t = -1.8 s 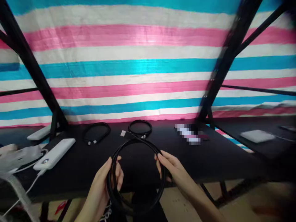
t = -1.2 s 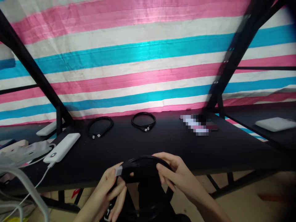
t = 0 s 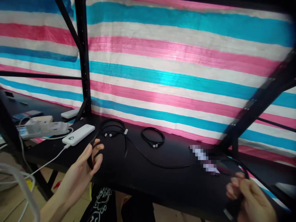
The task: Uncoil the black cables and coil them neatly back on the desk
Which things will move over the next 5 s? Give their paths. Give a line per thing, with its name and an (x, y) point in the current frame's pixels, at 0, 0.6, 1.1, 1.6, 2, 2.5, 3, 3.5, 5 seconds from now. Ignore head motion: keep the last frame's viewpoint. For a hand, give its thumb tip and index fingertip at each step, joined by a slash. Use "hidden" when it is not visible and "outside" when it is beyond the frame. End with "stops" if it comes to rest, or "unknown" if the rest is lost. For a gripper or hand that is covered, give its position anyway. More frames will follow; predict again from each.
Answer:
thick black HDMI cable: (160, 165) (143, 171) (135, 165) (152, 175) (150, 174) (157, 173) (155, 175) (153, 182) (181, 160)
left hand: (94, 145)/(100, 140) (109, 151)/(112, 150) (96, 142)/(98, 140) (131, 157)/(132, 156) (144, 164)/(149, 163) (143, 153)/(143, 164) (144, 162)/(144, 151) (135, 159)/(121, 174) (149, 174)/(152, 167)

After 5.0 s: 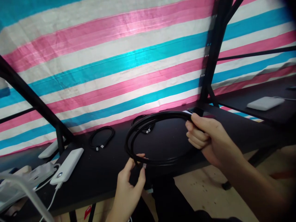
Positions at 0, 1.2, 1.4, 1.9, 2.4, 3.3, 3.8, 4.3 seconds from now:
thick black HDMI cable: (161, 138) (152, 144) (154, 151) (160, 153) (164, 159) (153, 156) (154, 163) (161, 163)
left hand: (144, 166)/(145, 157) (115, 159)/(119, 155) (121, 161)/(127, 152) (131, 166)/(139, 167) (130, 167)/(139, 166) (121, 170)/(117, 157) (136, 179)/(148, 169) (144, 175)/(151, 170)
right hand: (191, 114)/(190, 132) (180, 121)/(180, 142) (172, 127)/(174, 145) (177, 130)/(178, 150) (179, 139)/(184, 161) (165, 145)/(166, 153) (156, 160)/(169, 170) (164, 158)/(166, 167)

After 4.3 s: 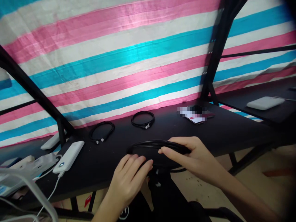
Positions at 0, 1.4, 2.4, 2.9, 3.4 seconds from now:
thick black HDMI cable: (158, 154) (137, 147) (142, 139) (152, 131) (156, 142)
left hand: (142, 166)/(149, 161) (112, 130)/(126, 139) (120, 131)/(124, 132) (82, 134)/(81, 134) (69, 122)/(72, 131)
right hand: (162, 149)/(163, 158) (150, 120)/(148, 126) (168, 110)/(167, 123) (233, 93)/(238, 98) (242, 87)/(237, 97)

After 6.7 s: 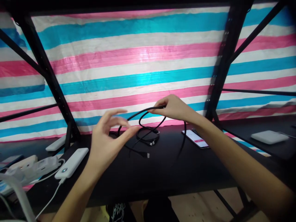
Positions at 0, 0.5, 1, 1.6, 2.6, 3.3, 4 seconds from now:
thick black HDMI cable: (150, 128) (145, 134) (146, 134) (148, 121) (150, 147) (154, 152) (146, 159)
left hand: (140, 128)/(133, 114) (121, 116)/(116, 122) (114, 128)/(111, 135) (129, 124)/(134, 133) (153, 141)/(145, 148) (132, 129)/(135, 140) (129, 128)/(131, 128)
right hand: (147, 112)/(152, 115) (151, 120)/(149, 125) (167, 125)/(167, 128) (169, 107)/(164, 113) (149, 143)/(152, 146) (161, 123)/(163, 131) (156, 143)/(156, 150)

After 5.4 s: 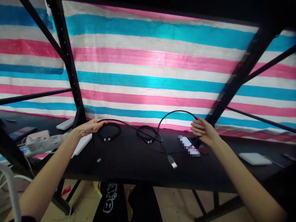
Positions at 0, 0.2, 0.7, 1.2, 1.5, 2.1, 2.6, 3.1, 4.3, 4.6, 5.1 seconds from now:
thick black HDMI cable: (155, 136) (163, 143) (165, 148) (142, 134) (141, 139) (145, 148) (157, 150) (159, 157) (172, 146) (164, 141) (157, 134)
left hand: (106, 123)/(108, 125) (110, 139)/(117, 132) (134, 153)/(117, 155) (122, 138)/(117, 141) (123, 146)/(119, 149) (140, 142)/(141, 149) (162, 137)/(157, 145) (142, 155)/(136, 151) (162, 135)/(164, 139) (167, 136)/(165, 143) (148, 135)/(141, 146)
right hand: (195, 115)/(202, 125) (201, 113)/(203, 122) (192, 113)/(188, 116) (162, 117)/(163, 119) (151, 119)/(152, 121) (168, 145)/(165, 143) (162, 149)/(161, 147) (182, 151)/(178, 154) (176, 143)/(173, 140) (164, 138)/(164, 136) (172, 129)/(176, 141)

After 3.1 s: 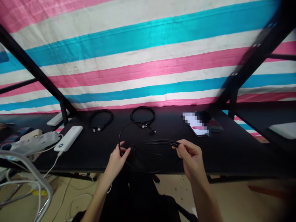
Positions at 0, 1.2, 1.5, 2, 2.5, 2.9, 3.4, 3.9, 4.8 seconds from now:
thick black HDMI cable: (148, 149) (153, 146) (142, 139) (136, 126) (138, 132) (135, 146) (136, 131) (132, 147) (128, 149)
left hand: (129, 146)/(125, 141) (135, 131)/(143, 134) (141, 134)/(142, 141) (124, 129)/(115, 144) (117, 128)/(117, 138) (119, 131)/(123, 130) (122, 131)/(117, 148) (120, 137)/(106, 147) (129, 152)/(117, 161)
right hand: (176, 144)/(171, 146) (159, 141)/(155, 135) (143, 133)/(144, 128) (157, 116)/(166, 130) (159, 130)/(162, 141) (158, 132)/(151, 130) (157, 130)/(159, 140) (143, 139)/(145, 119) (138, 147)/(144, 159)

